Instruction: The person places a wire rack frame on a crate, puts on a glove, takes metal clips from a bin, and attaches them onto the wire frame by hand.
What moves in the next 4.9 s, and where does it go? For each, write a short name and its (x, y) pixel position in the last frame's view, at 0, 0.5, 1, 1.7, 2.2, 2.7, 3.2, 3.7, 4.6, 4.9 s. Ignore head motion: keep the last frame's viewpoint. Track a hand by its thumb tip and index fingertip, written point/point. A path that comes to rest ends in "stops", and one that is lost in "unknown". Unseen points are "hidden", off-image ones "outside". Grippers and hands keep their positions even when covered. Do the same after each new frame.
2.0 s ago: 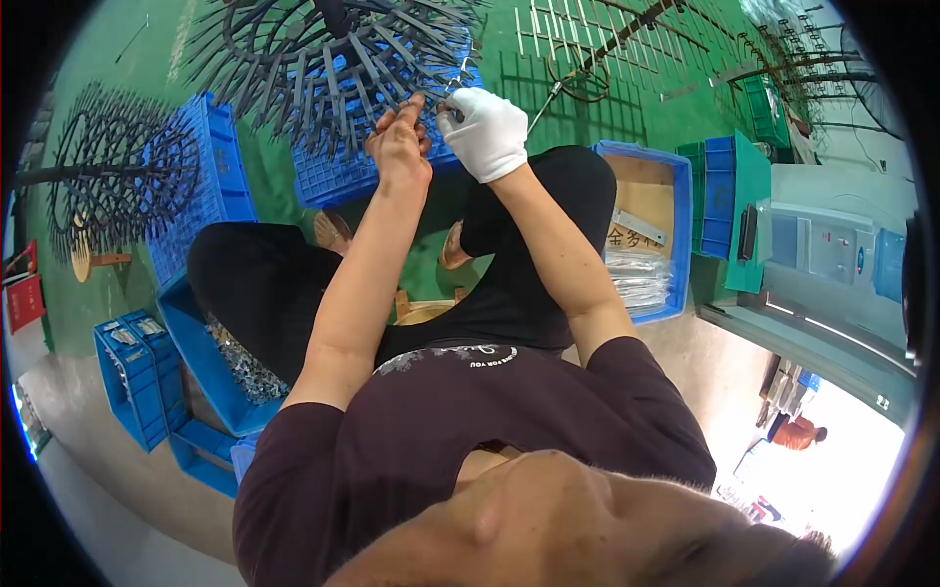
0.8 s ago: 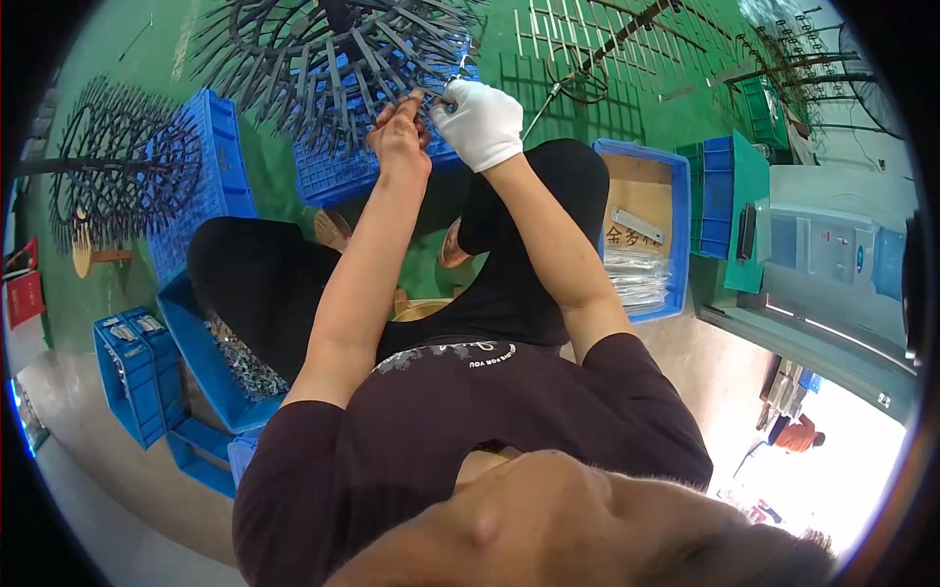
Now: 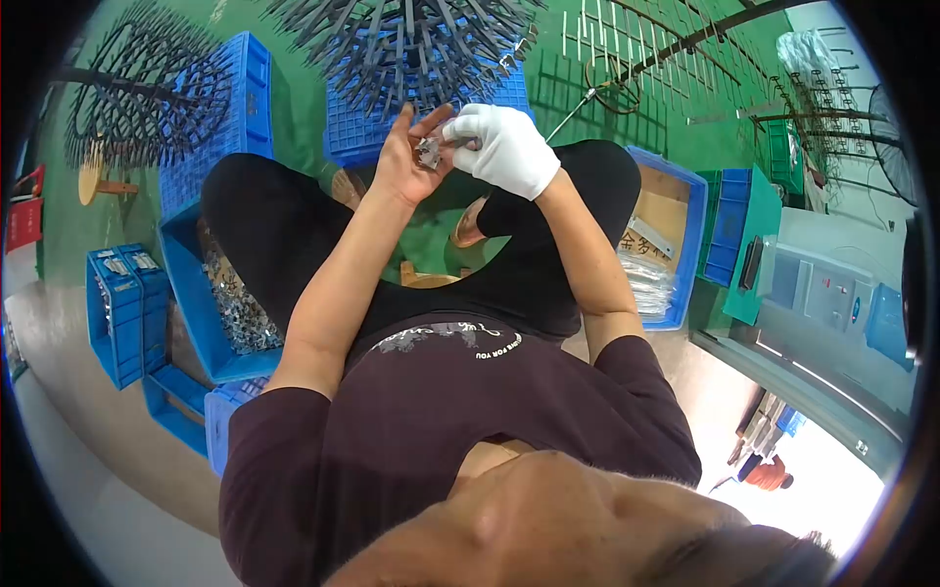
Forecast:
handful of metal clips: (427, 151) (433, 146) (440, 159) (433, 116) (436, 107) (427, 125) (417, 143) (408, 162) (394, 159) (396, 130)
small metal clip: hidden (433, 137) (441, 137) (479, 99) (471, 90) (466, 88) (468, 87) hidden hidden hidden
small metal clip: hidden hidden hidden hidden hidden hidden hidden hidden (418, 133) (437, 120)
left hand: (408, 105)/(453, 110) (422, 113)/(450, 118) (428, 117)/(457, 129) (444, 77)/(442, 84) (449, 68)/(437, 73) (449, 67)/(442, 70) (442, 69)/(442, 77) (384, 117)/(423, 123) (399, 122)/(413, 128) (411, 94)/(410, 100)
right hand: (457, 150)/(445, 137) (452, 146)/(450, 131) (466, 144)/(453, 134) (478, 100)/(490, 104) (471, 92)/(482, 98) (467, 87)/(480, 95) (467, 87)/(481, 94) (429, 144)/(423, 137) (427, 141)/(432, 131) (438, 123)/(448, 124)

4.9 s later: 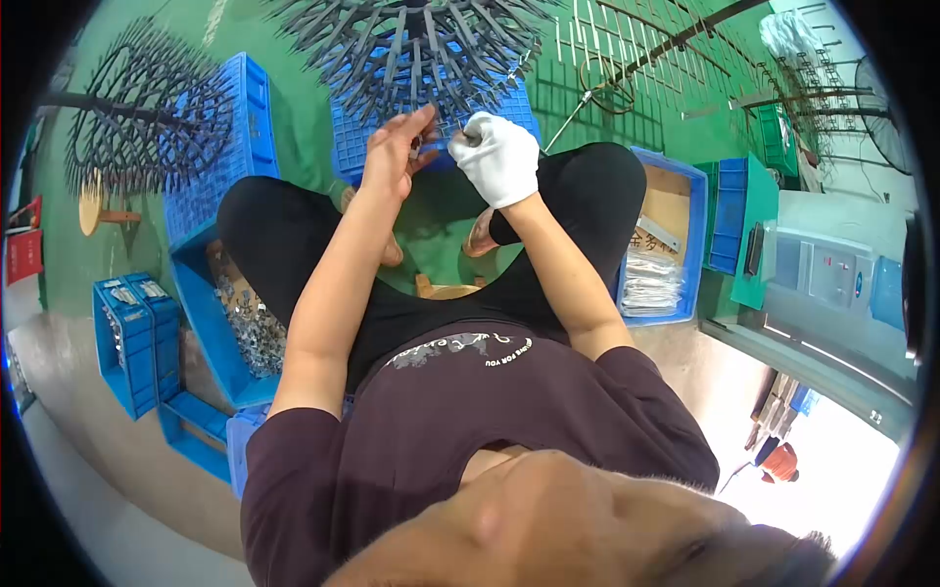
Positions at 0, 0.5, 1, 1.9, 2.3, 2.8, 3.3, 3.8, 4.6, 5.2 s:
handful of metal clips: (416, 147) hidden hidden (411, 144) (425, 182) (444, 200) (454, 198) (487, 154) (538, 90) (555, 43)
small metal clip: (457, 135) (453, 118) (453, 115) (451, 113) hidden hidden hidden hidden hidden hidden
small metal clip: hidden hidden hidden hidden hidden (465, 173) (470, 177) (474, 167) (575, 49) (568, 22)
left hand: (429, 111)/(428, 116) (437, 93)/(435, 94) (436, 94)/(433, 94) (408, 102)/(422, 107) (401, 150)/(435, 148) (446, 163)/(465, 166) (450, 165)/(468, 159) (458, 166)/(464, 163) (543, 44)/(540, 57) (537, 9)/(545, 32)
right hand: (459, 138)/(468, 139) (457, 117)/(466, 122) (457, 115)/(467, 120) (454, 118)/(466, 122) (456, 179)/(451, 164) (481, 183)/(476, 167) (487, 185)/(491, 175) (496, 176)/(497, 166) (587, 45)/(588, 38) (578, 24)/(575, 18)

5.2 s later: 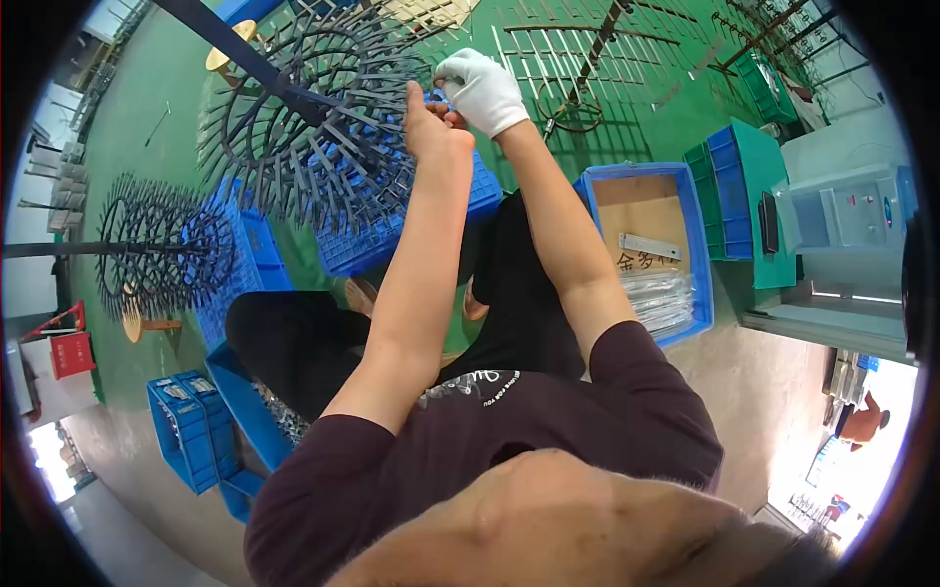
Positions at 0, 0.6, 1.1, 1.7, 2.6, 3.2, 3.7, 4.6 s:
handful of metal clips: (438, 110) hidden hidden (452, 156) (440, 174) hidden hidden hidden
small metal clip: (435, 85) (432, 83) (428, 83) (435, 107) (435, 107) hidden hidden hidden
small metal clip: hidden hidden hidden hidden (446, 139) (436, 121) (424, 113) (422, 116)
left hand: (407, 85)/(423, 104) (403, 87)/(421, 105) (407, 86)/(421, 104) (415, 125)/(443, 119) (431, 138)/(436, 134) (405, 107)/(409, 132) stops
right hand: (446, 82)/(442, 77) (440, 84)/(435, 77) (435, 83)/(434, 79) (463, 102)/(464, 91) (451, 143)/(467, 150) (447, 118)/(451, 112) (430, 112)/(436, 109) (435, 117)/(443, 119)

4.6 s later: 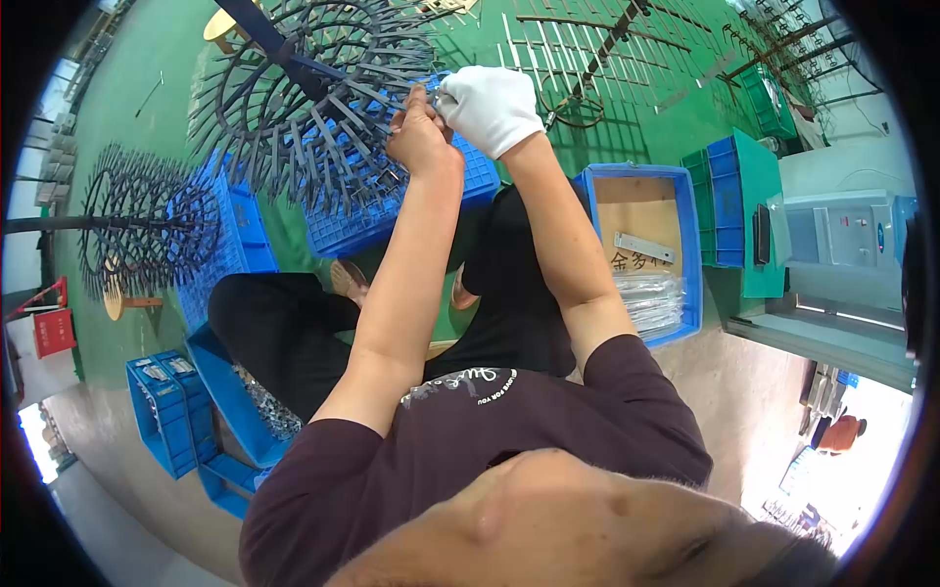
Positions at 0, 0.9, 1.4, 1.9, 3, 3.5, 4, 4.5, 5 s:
handful of metal clips: hidden hidden hidden hidden hidden (431, 191) (420, 194) (436, 152) hidden
small metal clip: hidden hidden hidden hidden hidden hidden hidden (439, 124) (421, 118)
left hand: (418, 87)/(413, 108) (421, 86)/(408, 110) (419, 86)/(409, 110) (419, 86)/(413, 108) (417, 86)/(416, 103) (389, 166)/(422, 155) (387, 168)/(416, 155) (397, 109)/(411, 112) (395, 109)/(402, 110)
right hand: (447, 100)/(455, 102) (447, 96)/(451, 95) (445, 94)/(449, 92) (444, 90)/(448, 84) (443, 92)/(454, 92) (451, 194)/(449, 180) (442, 193)/(437, 190) (441, 133)/(441, 128) (430, 129)/(427, 125)

